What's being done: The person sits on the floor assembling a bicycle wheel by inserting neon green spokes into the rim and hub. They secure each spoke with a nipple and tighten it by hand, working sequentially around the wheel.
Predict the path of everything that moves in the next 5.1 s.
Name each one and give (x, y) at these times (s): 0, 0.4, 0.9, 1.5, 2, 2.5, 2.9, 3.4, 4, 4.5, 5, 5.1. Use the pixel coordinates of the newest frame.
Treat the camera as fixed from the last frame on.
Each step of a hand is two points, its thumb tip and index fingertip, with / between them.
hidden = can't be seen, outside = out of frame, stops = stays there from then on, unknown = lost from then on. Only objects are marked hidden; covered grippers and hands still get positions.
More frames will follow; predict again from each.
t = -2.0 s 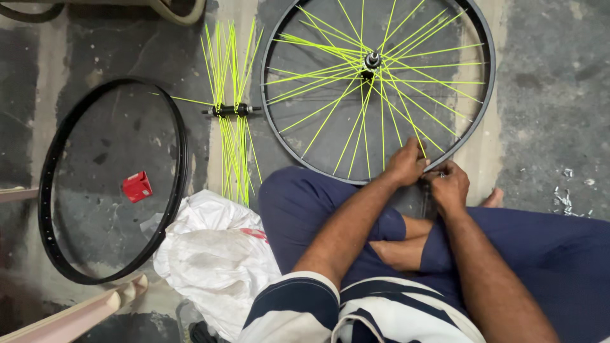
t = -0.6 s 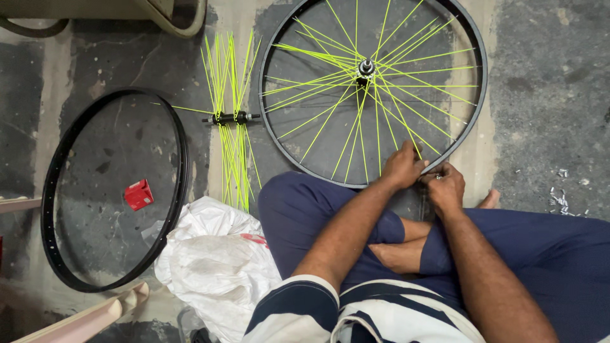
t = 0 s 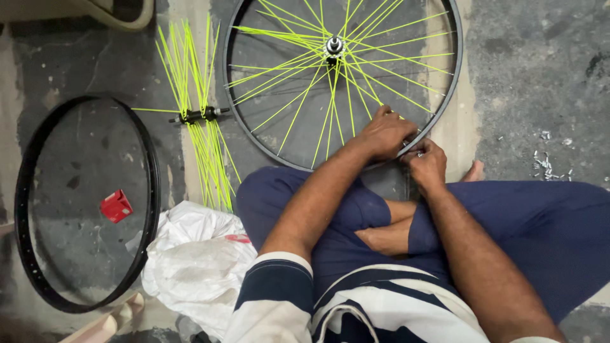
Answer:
bicycle wheel with neon green spokes: (335, 51) (335, 52) (334, 51) (332, 54) (332, 54) (329, 58) (325, 61) (323, 61) (324, 59) (333, 52) (334, 45) (332, 46)
handful of silver spoke nipples: (418, 153) (421, 155) (419, 151) hidden hidden hidden hidden hidden hidden (421, 168) (422, 158) (422, 157)
left hand: (407, 146)/(408, 136) (408, 142)/(415, 130) (408, 144)/(414, 131) (403, 138)/(410, 130) (356, 96)/(338, 94) (306, 74)/(311, 65) (297, 73)/(293, 69) (331, 100)/(327, 100) (378, 136)/(376, 127) (387, 142)/(376, 136) (399, 125)/(391, 123) (399, 125)/(391, 123)
right hand: (406, 156)/(412, 152) (407, 158)/(414, 154) (408, 155)/(410, 151) (405, 150)/(408, 152) (393, 137)/(401, 138) (391, 121)/(402, 117) (391, 122)/(397, 121) (391, 130)/(396, 132) (383, 147)/(384, 139) (411, 155)/(409, 157) (415, 156)/(413, 152) (416, 151)/(415, 148)

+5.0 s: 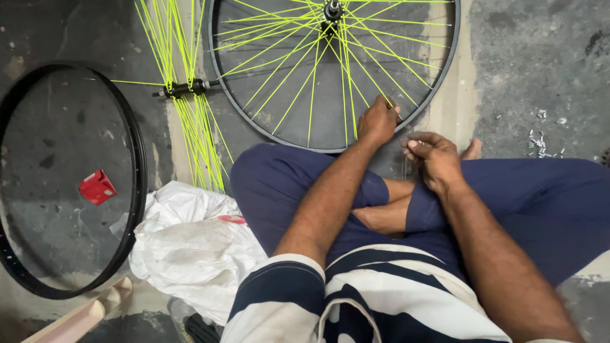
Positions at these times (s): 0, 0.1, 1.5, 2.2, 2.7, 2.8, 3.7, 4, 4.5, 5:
bicycle wheel with neon green spokes: (332, 18) (330, 19) (331, 19) (333, 16) (331, 18) (331, 22) (325, 31) stops
handful of silver spoke nipples: (419, 144) (419, 143) (417, 131) (419, 129) (416, 132) (416, 132) (410, 138) stops
left hand: (397, 108)/(388, 106) (397, 108)/(389, 107) (399, 107)/(391, 106) (399, 107)/(391, 105) (402, 113)/(403, 106) (401, 126)/(405, 114) (395, 132)/(405, 116) stops
right hand: (413, 141)/(410, 137) (414, 137)/(413, 133) (405, 129)/(407, 125) (406, 127)/(409, 124) (404, 132)/(402, 129) (403, 135)/(402, 132) (399, 140)/(401, 134) stops

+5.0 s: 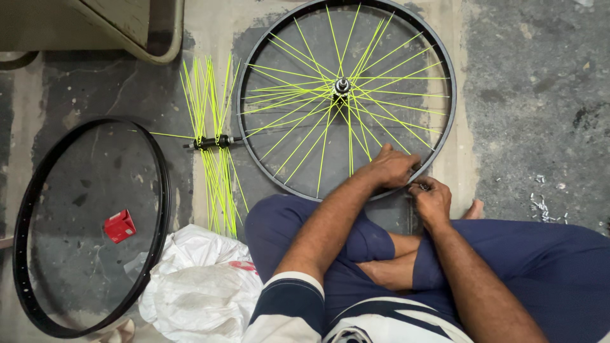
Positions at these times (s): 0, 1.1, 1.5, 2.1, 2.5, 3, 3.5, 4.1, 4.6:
bicycle wheel with neon green spokes: (343, 91) (344, 90) (351, 82) (355, 78) (352, 79) (352, 79) (351, 80) (347, 82) (342, 97)
handful of silver spoke nipples: (423, 187) (421, 182) (425, 179) (433, 174) (434, 174) (436, 175) (435, 176) (429, 177) (424, 188)
left hand: (407, 176)/(416, 166) (368, 151)/(363, 144) (390, 173)/(384, 165) (415, 158)/(408, 151) (415, 156)/(408, 150) (416, 157)/(409, 150) (415, 158)/(408, 151) (405, 157)/(405, 147) (410, 177)/(415, 168)
right hand: (413, 188)/(414, 182) (418, 178)/(414, 172) (433, 175)/(431, 170) (429, 174)/(430, 168) (427, 172)/(429, 171) (423, 172)/(425, 167) (421, 174)/(425, 170) (417, 176)/(416, 169) (412, 185)/(413, 177)

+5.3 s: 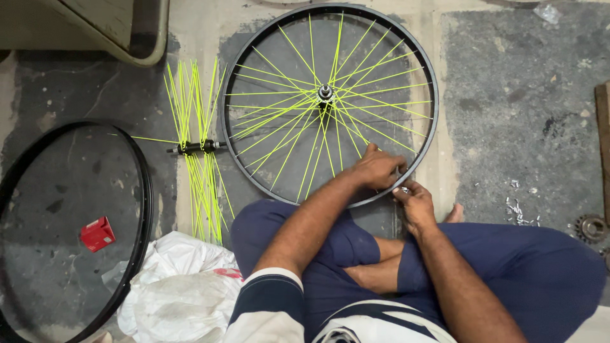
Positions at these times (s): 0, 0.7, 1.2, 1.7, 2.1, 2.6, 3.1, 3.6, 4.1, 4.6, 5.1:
bicycle wheel with neon green spokes: (326, 97) (328, 92) (330, 93) (333, 87) (334, 86) (333, 90) (328, 94) (330, 94) (331, 92) (340, 91) (337, 88)
left hand: (394, 179)/(402, 170) (397, 176)/(406, 167) (398, 174)/(407, 165) (399, 169)/(409, 161) (400, 168)/(410, 160) (389, 143)/(392, 136) (323, 112)/(319, 111) (302, 100)/(301, 94) (346, 147)/(351, 148) (364, 163)/(351, 153) (367, 177)/(356, 176)
right hand: (395, 190)/(396, 182) (396, 188)/(399, 179) (396, 188)/(399, 179) (398, 186)/(402, 174) (405, 182)/(404, 171) (407, 168)/(406, 170) (352, 175)/(359, 170) (360, 174)/(361, 174) (359, 190)/(358, 186) (392, 198)/(389, 194) (397, 186)/(395, 186)

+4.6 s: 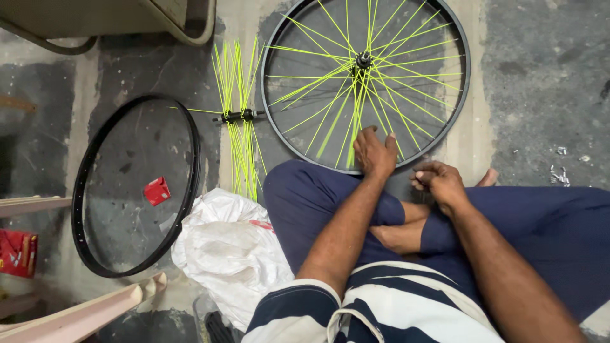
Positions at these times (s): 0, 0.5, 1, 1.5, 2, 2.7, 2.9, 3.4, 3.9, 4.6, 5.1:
left hand: (389, 138)/(376, 128) (393, 154)/(383, 154) (418, 137)/(409, 135) (424, 138)/(414, 135) (422, 137)/(412, 136) (429, 143)/(436, 133) (430, 139)/(439, 130) (429, 139)/(440, 129) (428, 141)/(438, 132) (428, 142)/(437, 134) (430, 140)/(441, 131)
right hand: (419, 173)/(415, 169) (423, 160)/(421, 160) (430, 161)/(431, 157) (431, 153)/(440, 151) (429, 155)/(437, 151) (430, 154)/(433, 150) (432, 154)/(435, 148) (434, 156)/(436, 148) stops

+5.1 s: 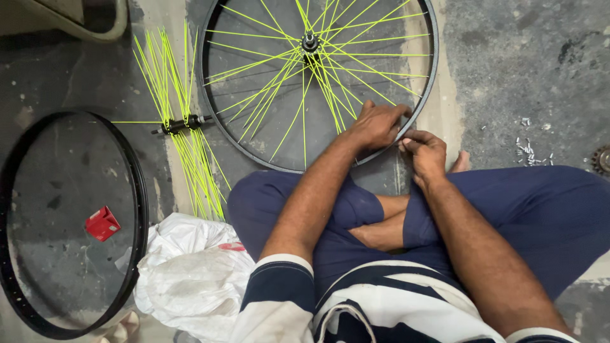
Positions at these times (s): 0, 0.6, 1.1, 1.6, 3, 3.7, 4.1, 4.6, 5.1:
left hand: (397, 128)/(407, 116) (356, 115)/(349, 99) (357, 131)/(349, 124) (379, 133)/(368, 129) (384, 124)/(375, 118) (386, 129)/(374, 117) (385, 129)/(372, 117) (384, 130)/(371, 117) (381, 136)/(369, 122)
right hand: (406, 140)/(404, 135) (404, 133)/(407, 130) (405, 131)/(411, 129) (408, 134)/(408, 135) (389, 141)/(397, 137) (389, 140)/(395, 137) (387, 143)/(393, 137) (385, 144)/(391, 138) (382, 149)/(388, 143)

